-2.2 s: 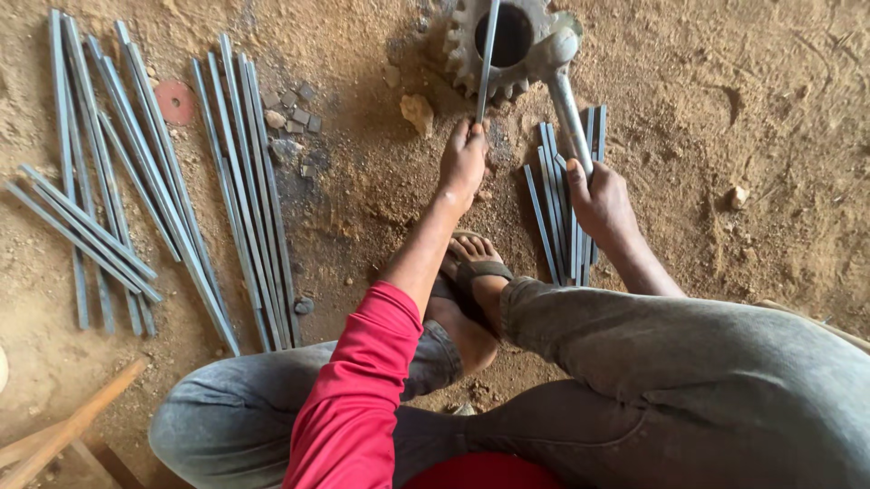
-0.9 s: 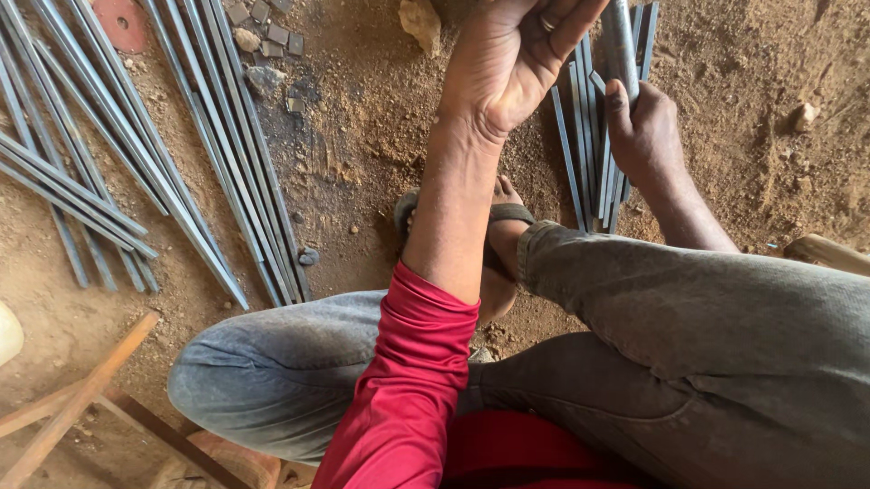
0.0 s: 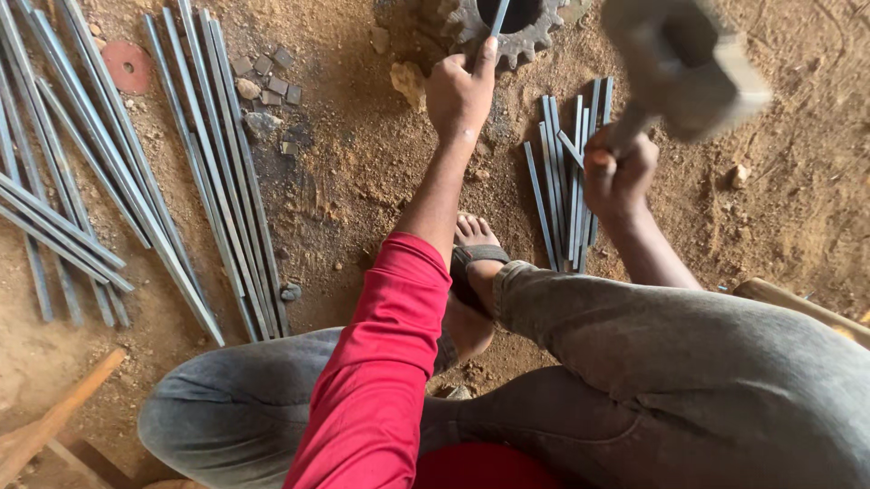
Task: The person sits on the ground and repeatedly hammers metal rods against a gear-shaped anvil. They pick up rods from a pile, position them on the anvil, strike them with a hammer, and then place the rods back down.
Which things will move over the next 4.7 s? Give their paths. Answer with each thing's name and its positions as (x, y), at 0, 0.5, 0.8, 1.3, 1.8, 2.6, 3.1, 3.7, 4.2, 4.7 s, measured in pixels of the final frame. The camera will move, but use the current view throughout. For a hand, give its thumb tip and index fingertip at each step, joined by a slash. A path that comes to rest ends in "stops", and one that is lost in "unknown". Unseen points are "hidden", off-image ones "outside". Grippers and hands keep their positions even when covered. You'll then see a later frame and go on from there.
metal hammer with steel handle: (655, 92) (596, 35) (660, 0) outside (580, 36) (582, 105) (581, 103) (573, 64) (579, 35) outside
square steel rod: (500, 16) (492, 28) (485, 38) (480, 51) (486, 21) hidden hidden (496, 65) (495, 14) (495, 10)
left hand: (496, 24)/(483, 72) (476, 102)/(477, 138) (467, 150)/(471, 174) (463, 154)/(463, 183) (456, 111)/(469, 122) unknown
right hand: (598, 144)/(598, 147) (585, 114)/(579, 124) (618, 98)/(611, 114) (610, 62)/(599, 76) (585, 131)/(585, 151) (573, 131)/(579, 151) (573, 130)/(579, 147) (577, 131)/(580, 144) (584, 94)/(580, 102) (610, 50)/(606, 76)

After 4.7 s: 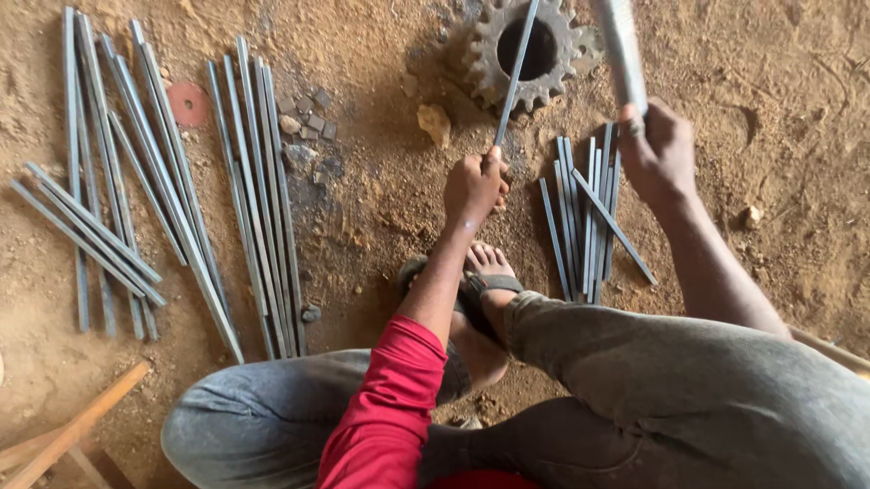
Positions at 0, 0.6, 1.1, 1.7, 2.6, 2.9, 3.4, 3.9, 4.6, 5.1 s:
metal hammer with steel handle: (621, 43) (578, 88) (574, 79) (594, 13) (579, 81) (578, 96) (583, 120) (587, 81) (646, 56) (663, 30)
square steel rod: (517, 73) (543, 62) (519, 55) (511, 61) (518, 30) (528, 61) (517, 60) (510, 59) (510, 64) (503, 78)
left hand: (495, 151)/(501, 171) (528, 112)/(524, 94) (499, 118)/(517, 128) (484, 125)/(494, 147) (505, 96)/(528, 94) (512, 64)/(539, 58) (518, 68)/(526, 74) (504, 92)/(500, 126) (488, 131)/(487, 158) (481, 160)/(475, 191)
right hand: (625, 111)/(621, 133) (588, 171)/(591, 188) (586, 163)/(584, 181) (619, 86)/(617, 105) (591, 171)/(595, 184) (583, 173)/(592, 184) (585, 176)/(592, 187) (600, 170)/(599, 188) (620, 141)/(617, 153) (629, 88)/(619, 110)

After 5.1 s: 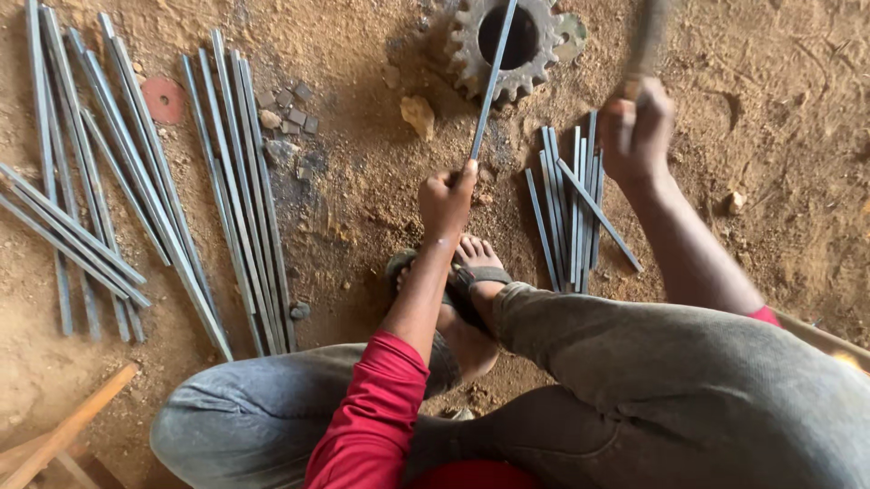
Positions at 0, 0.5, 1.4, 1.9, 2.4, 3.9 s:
metal hammer with steel handle: (648, 34) (571, 83) (573, 111) (569, 78) (600, 33) (571, 100)
square steel rod: (493, 79) (498, 73) (520, 88) (499, 53) (501, 26) (511, 85)
left hand: (473, 160)/(468, 191) (480, 143)/(494, 151) (505, 80)/(524, 80) (489, 91)/(488, 110) (491, 77)/(484, 117) (492, 100)/(515, 83)
right hand: (616, 92)/(607, 111) (577, 164)/(576, 180) (576, 167)/(578, 182) (584, 168)/(579, 183) (601, 127)/(597, 141) (572, 170)/(581, 184)

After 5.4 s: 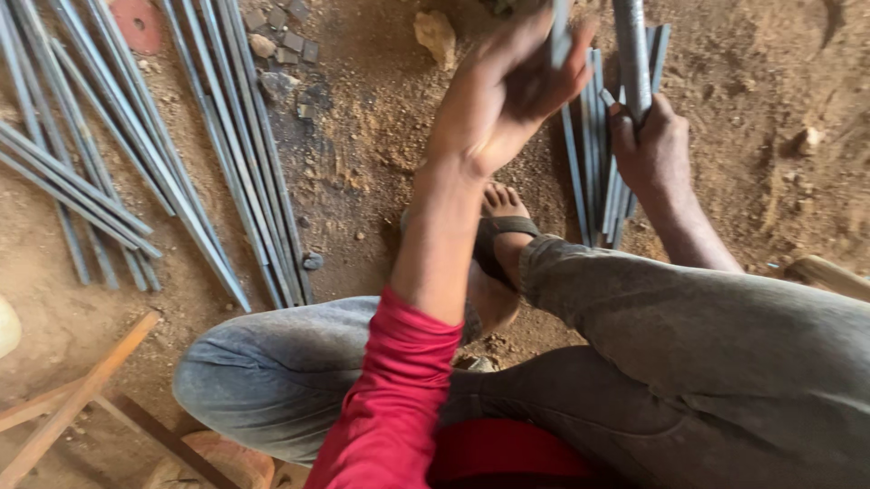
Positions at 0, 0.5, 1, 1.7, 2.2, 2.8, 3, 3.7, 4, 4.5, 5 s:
metal hammer with steel handle: (631, 41) outside outside (614, 6) (612, 17) (610, 24) (609, 24) (615, 40) (615, 47) outside outside
square steel rod: (560, 27) outside outside outside outside outside outside outside outside outside outside
left hand: (529, 44)/(557, 46) outside/(528, 32) outside/(526, 41) (500, 26)/(514, 33) outside outside outside outside outside outside/(519, 23) outside/(517, 8)
right hand: (621, 110)/(627, 119) (653, 109)/(647, 124) (651, 74)/(644, 84) (613, 109)/(617, 127) (612, 107)/(615, 127) (609, 106)/(610, 125) (607, 106)/(609, 126) (604, 104)/(609, 124) (606, 105)/(611, 126) (635, 92)/(631, 116) (640, 68)/(638, 94)

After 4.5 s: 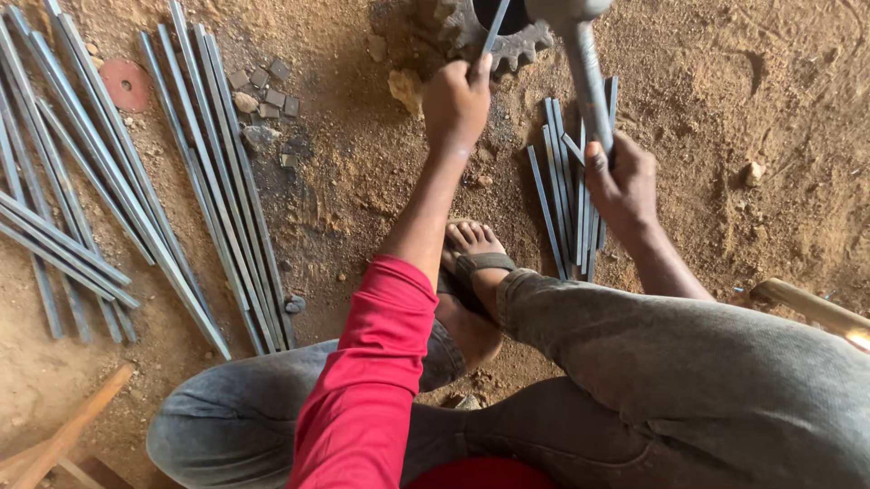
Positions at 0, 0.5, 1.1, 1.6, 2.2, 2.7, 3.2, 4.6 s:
metal hammer with steel handle: (582, 54) (571, 60) (563, 62) (570, 70) (571, 91) (573, 96) (569, 56) (565, 65)
square steel rod: (496, 23) (499, 28) (482, 18) (485, 49) hidden hidden (486, 63) (512, 46)
left hand: (488, 51)/(487, 83) (498, 44)/(484, 71) (467, 64)/(473, 75) (468, 67)/(482, 71) (476, 55)/(491, 72) (486, 47)/(502, 83) (476, 134)/(482, 163) (492, 83)/(508, 35)
right hand: (593, 142)/(593, 161) (596, 121)/(597, 143) (577, 151)/(581, 164) stops

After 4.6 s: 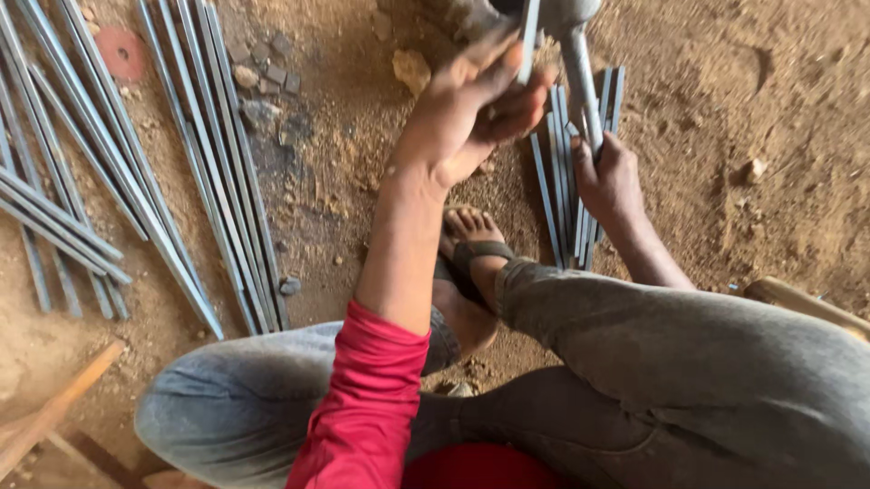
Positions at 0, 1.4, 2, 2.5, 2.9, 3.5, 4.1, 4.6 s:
metal hammer with steel handle: (576, 57) (575, 49) outside outside outside (583, 51) (587, 90) (574, 49)
square steel rod: (529, 33) (506, 25) (509, 9) (503, 26) (497, 30) (529, 7) (512, 9) (503, 9)
left hand: (508, 68)/(524, 21) (490, 82)/(490, 100) (479, 80)/(479, 113) (464, 131)/(462, 162) (460, 133)/(460, 157) (505, 48)/(529, 30) (531, 34)/(541, 41) (491, 47)/(485, 70)
right hand: (580, 141)/(584, 156) (583, 138)/(582, 156) (629, 86)/(619, 103) (628, 82)/(617, 102) (615, 50)/(603, 81) (584, 136)/(588, 154) (581, 138)/(588, 156) (580, 141)/(582, 161)

